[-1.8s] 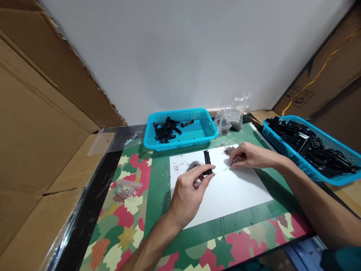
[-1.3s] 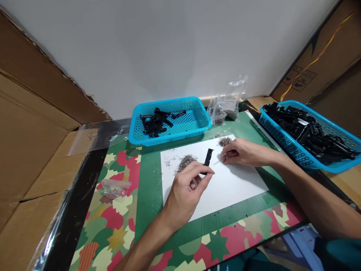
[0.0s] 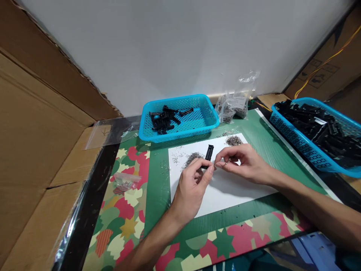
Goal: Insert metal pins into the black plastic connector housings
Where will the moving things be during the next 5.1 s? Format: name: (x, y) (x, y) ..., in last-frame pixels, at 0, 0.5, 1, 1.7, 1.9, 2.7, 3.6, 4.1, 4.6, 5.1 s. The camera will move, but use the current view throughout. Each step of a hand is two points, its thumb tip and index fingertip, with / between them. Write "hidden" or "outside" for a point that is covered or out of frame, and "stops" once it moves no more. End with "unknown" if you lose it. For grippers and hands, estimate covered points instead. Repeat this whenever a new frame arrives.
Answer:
black plastic connector housing: (208, 157) (216, 167) (219, 169) stops
thin metal rod tool: hidden (232, 156) (231, 157) (229, 160) (229, 161) hidden (233, 145) (229, 150) stops
left hand: (215, 166)/(215, 171) (220, 171)/(218, 161) (223, 176)/(223, 163) (222, 177)/(228, 183) (222, 177)/(227, 184) (225, 178)/(222, 164) (225, 177)/(222, 164) (225, 178)/(224, 165) (225, 179)/(224, 165) (221, 179)/(226, 168)
right hand: (219, 165)/(216, 168) (227, 158)/(228, 161) (228, 161)/(229, 164) (226, 163)/(228, 165) (227, 164)/(229, 167) (232, 146)/(226, 146) (229, 150)/(230, 149) (225, 159)/(227, 158) (225, 158)/(228, 157) (225, 161)/(227, 160)

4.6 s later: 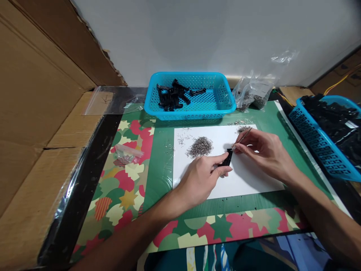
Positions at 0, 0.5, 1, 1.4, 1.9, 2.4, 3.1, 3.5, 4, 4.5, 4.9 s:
black plastic connector housing: (227, 159) (226, 159) (210, 134) (188, 124) (188, 127) (190, 127) (207, 140) (205, 136) (208, 140) (209, 134) (214, 136)
thin metal rod tool: (241, 139) (240, 141) (249, 132) hidden hidden hidden hidden hidden hidden (231, 163) (230, 167)
left hand: (231, 167)/(230, 154) (226, 167)/(232, 157) (212, 140)/(214, 134) (187, 127)/(189, 131) (189, 129)/(189, 132) (192, 130)/(197, 133) (217, 148)/(212, 152) (214, 147)/(210, 152) (212, 153)/(214, 153) (213, 148)/(206, 120) (213, 150)/(212, 128)
right hand: (235, 146)/(237, 145) (233, 149)/(236, 149) (241, 136)/(240, 139) (209, 141)/(208, 141) (208, 142)/(207, 144) (212, 138)/(214, 142) (213, 147)/(209, 147) (214, 147)/(211, 148) (219, 154)/(213, 153) (224, 151)/(216, 154) (225, 152)/(217, 155)

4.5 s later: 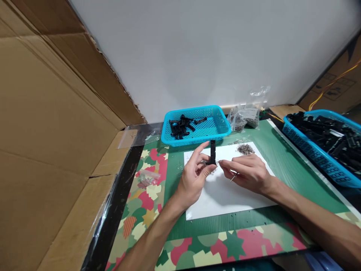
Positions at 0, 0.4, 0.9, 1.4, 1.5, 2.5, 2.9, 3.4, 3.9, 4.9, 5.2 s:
black plastic connector housing: (213, 154) (217, 155) (217, 155) (218, 156) (218, 156) (220, 160) (218, 167) (232, 174) (227, 175) (232, 170) (230, 167)
thin metal rod tool: (234, 176) (232, 179) (232, 179) (232, 179) (232, 181) (236, 168) (238, 163) (240, 155) (232, 157) (244, 147) hidden
left hand: (216, 164)/(209, 143) (217, 166)/(214, 148) (217, 166)/(216, 148) (217, 166)/(218, 150) (218, 167)/(218, 151) (219, 164)/(219, 153) (218, 171)/(219, 164) (224, 180)/(227, 176) (224, 179)/(226, 175) (224, 177)/(226, 171) (220, 174)/(223, 167)
right hand: (227, 166)/(220, 169) (227, 167)/(220, 169) (227, 168)/(220, 168) (227, 168)/(220, 167) (228, 169)/(220, 168) (232, 159)/(223, 164) (227, 166)/(224, 169) (234, 155)/(240, 169) (224, 162)/(234, 173) (235, 148)/(242, 164) (238, 160)/(235, 159)

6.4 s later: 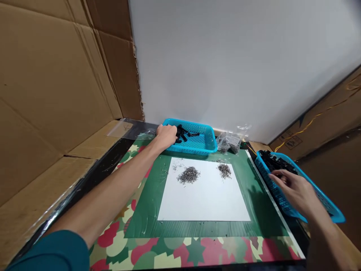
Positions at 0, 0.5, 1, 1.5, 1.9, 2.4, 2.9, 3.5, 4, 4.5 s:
black plastic connector housing: hidden (168, 126) (175, 154) (196, 186) (203, 191) (194, 181) (192, 177) (191, 176) (200, 176) (203, 186)
left hand: (176, 138)/(173, 137) (171, 129)/(169, 126) (174, 143)/(174, 148) (200, 189)/(204, 173) (205, 195)/(211, 191) (206, 183)/(205, 188) (203, 177)/(200, 184) (203, 180)/(201, 182) (199, 182)/(202, 167) (201, 194)/(204, 186)
right hand: (270, 176)/(271, 179) (223, 181)/(224, 182) (222, 183)/(225, 188) (223, 185)/(225, 186) (221, 189)/(224, 192) (205, 185)/(206, 186) (205, 182)/(203, 181) (206, 181)/(204, 182) (211, 176)/(212, 178) (208, 186)/(210, 190)

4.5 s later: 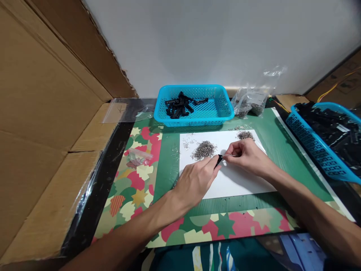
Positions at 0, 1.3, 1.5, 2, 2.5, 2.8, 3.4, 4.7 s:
black plastic connector housing: (218, 160) (220, 160) (220, 160) (220, 160) (219, 159) (218, 160) (219, 159) (193, 138)
thin metal rod tool: (230, 156) (229, 159) (229, 159) (229, 157) (236, 145) (234, 140) (231, 145) hidden
left hand: (218, 168)/(219, 159) (221, 168)/(220, 163) (221, 168)/(220, 161) (220, 168)/(220, 163) (218, 168)/(220, 159) (217, 167)/(219, 158) (218, 167)/(219, 158) (195, 140)/(196, 137)
right hand: (225, 159)/(228, 162) (225, 159)/(228, 163) (225, 159)/(227, 163) (224, 158)/(226, 163) (237, 133)/(229, 147) (231, 142)/(229, 146) (224, 152)/(225, 155) (225, 142)/(222, 146)

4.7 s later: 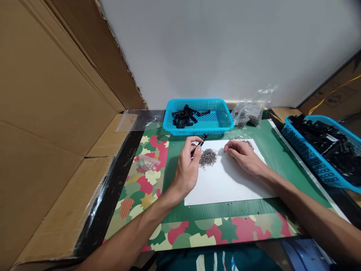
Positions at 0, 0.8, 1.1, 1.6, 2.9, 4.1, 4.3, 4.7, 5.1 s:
black plastic connector housing: (199, 145) (202, 147) (205, 148) (206, 147) (208, 151) (208, 148) (209, 149) (212, 148) (218, 152)
thin metal rod tool: hidden (221, 147) (227, 149) (221, 152) (225, 154) (227, 162) (226, 166) (235, 171) (232, 177)
left hand: (201, 146)/(202, 144) (206, 150)/(209, 153) (208, 152)/(211, 155) (209, 153)/(212, 155) (212, 157)/(215, 158) (217, 159)/(215, 162) (218, 160)/(216, 163) (215, 156)/(211, 144) (221, 164)/(216, 148)
right hand: (227, 149)/(225, 153) (220, 153)/(221, 157) (223, 153)/(222, 155) (223, 155)/(222, 159) (224, 157)/(224, 160) (221, 160)/(219, 163) (222, 163)/(219, 164) (229, 158)/(223, 161) (227, 163)/(220, 164)

